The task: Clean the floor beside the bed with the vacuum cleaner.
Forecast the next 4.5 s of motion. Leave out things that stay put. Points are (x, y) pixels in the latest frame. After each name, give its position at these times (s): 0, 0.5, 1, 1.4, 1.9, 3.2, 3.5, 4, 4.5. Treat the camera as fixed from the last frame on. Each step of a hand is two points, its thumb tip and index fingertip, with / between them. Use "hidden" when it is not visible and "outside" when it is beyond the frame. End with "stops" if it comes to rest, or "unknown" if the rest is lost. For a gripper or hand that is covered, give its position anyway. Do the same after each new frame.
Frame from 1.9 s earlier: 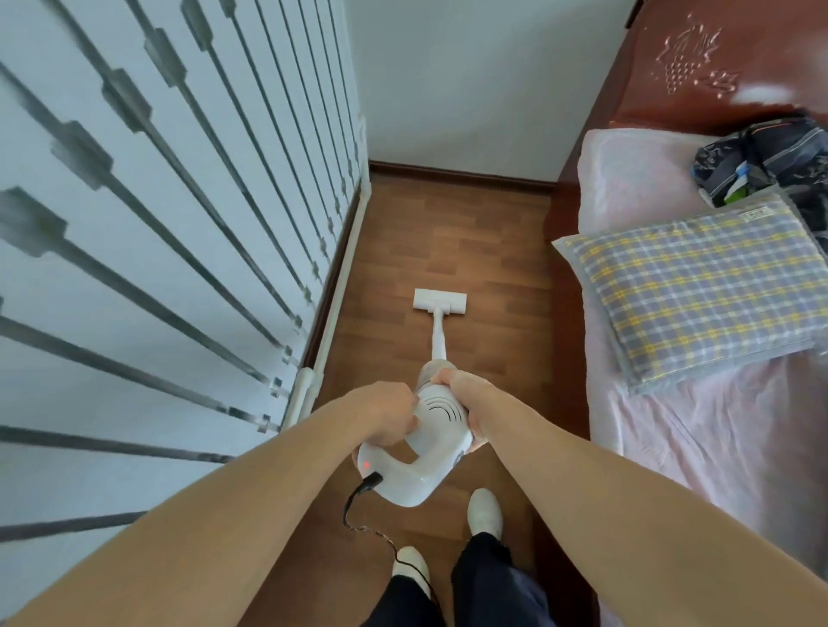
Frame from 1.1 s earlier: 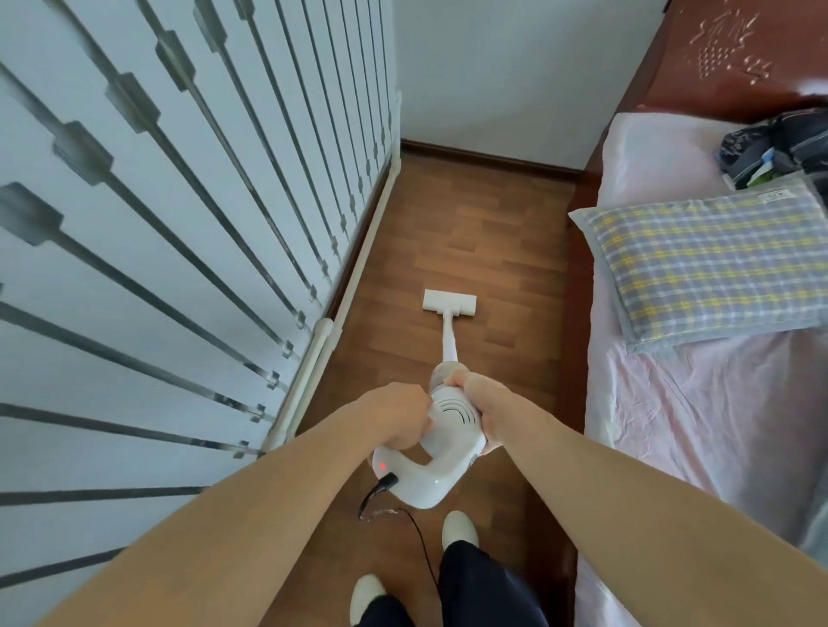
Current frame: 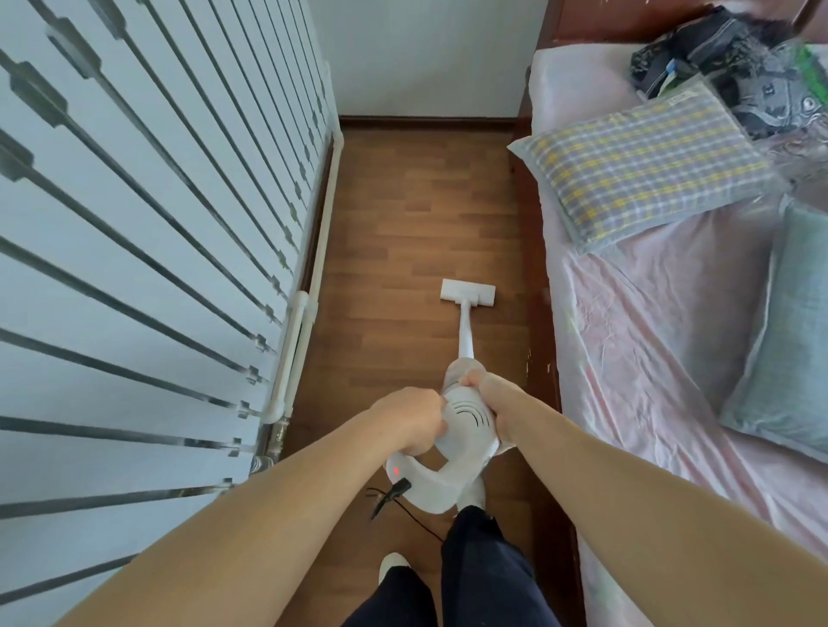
white corded stick vacuum cleaner: (466, 416) (474, 379) (437, 412) (408, 440) (391, 453) (404, 420) (406, 409) (428, 385) (395, 468)
left hand: (434, 419)/(437, 414) (454, 382)/(447, 393) (455, 460)/(421, 451) (426, 499)/(389, 492) (396, 524)/(362, 493) (405, 429)/(372, 442) (411, 412)/(370, 438) (438, 380)/(396, 410) (408, 455)/(367, 466)
right hand: (455, 384)/(458, 403) (459, 349)/(466, 369) (424, 387)/(427, 406) (395, 427)/(394, 440) (373, 436)/(390, 442) (393, 403)/(396, 428) (390, 395)/(392, 417) (407, 373)/(408, 396) (383, 425)/(384, 443)

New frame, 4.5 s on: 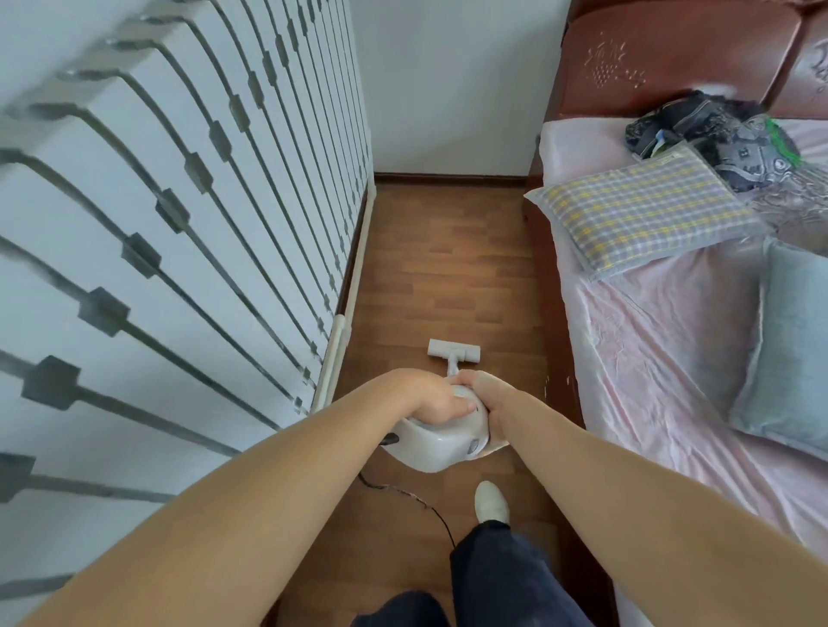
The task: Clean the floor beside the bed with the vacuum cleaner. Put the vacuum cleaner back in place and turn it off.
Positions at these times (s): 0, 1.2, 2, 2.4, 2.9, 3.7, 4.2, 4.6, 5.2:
white corded stick vacuum cleaner: (453, 420) outside outside outside hidden hidden hidden hidden hidden
left hand: (471, 394)/(434, 413) outside outside outside unknown
right hand: (440, 392)/(438, 412) outside outside outside unknown

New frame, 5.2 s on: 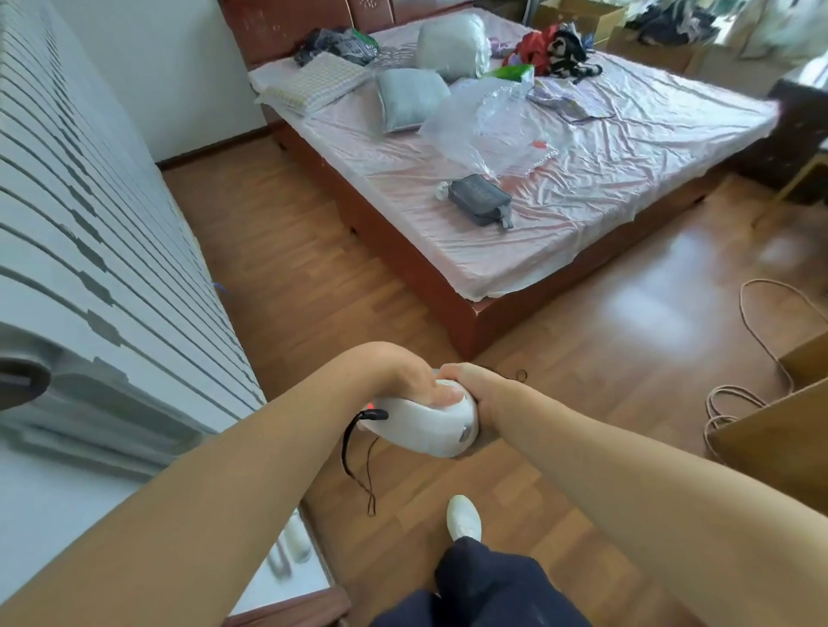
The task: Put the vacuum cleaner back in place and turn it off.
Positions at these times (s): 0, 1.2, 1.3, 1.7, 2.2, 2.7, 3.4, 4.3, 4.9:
white corded stick vacuum cleaner: (436, 419) (666, 267) (677, 250) (711, 177) (767, 121) outside outside outside outside
left hand: (460, 384)/(422, 395) (731, 235)/(663, 237) (741, 218)/(672, 223) (773, 138)/(720, 145) (818, 83)/(783, 79) outside outside outside outside
right hand: (428, 387)/(423, 398) (668, 254)/(659, 264) (678, 239)/(670, 247) (710, 173)/(702, 183) (760, 127)/(756, 129) outside/(825, 73) outside outside outside

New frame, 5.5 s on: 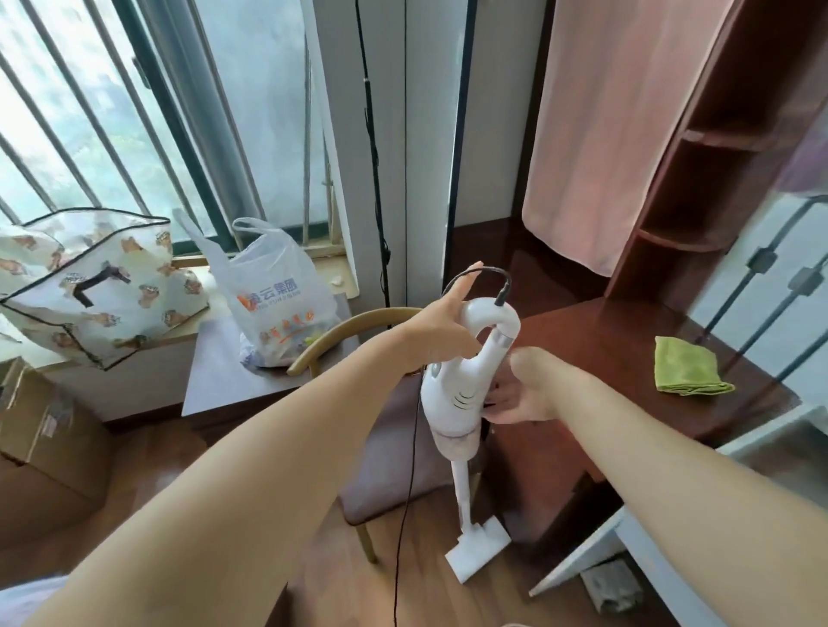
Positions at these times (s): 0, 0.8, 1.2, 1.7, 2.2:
white corded stick vacuum cleaner: (457, 401) (491, 340) (508, 336) (503, 331) (492, 327)
left hand: (471, 357)/(483, 267) (510, 291)/(519, 244) (523, 293)/(517, 282) (521, 289)/(514, 276) (512, 281)/(502, 266)
right hand: (488, 369)/(472, 382) (541, 285)/(530, 275) (553, 279)/(553, 257) (544, 277)/(556, 256) (541, 266)/(550, 263)

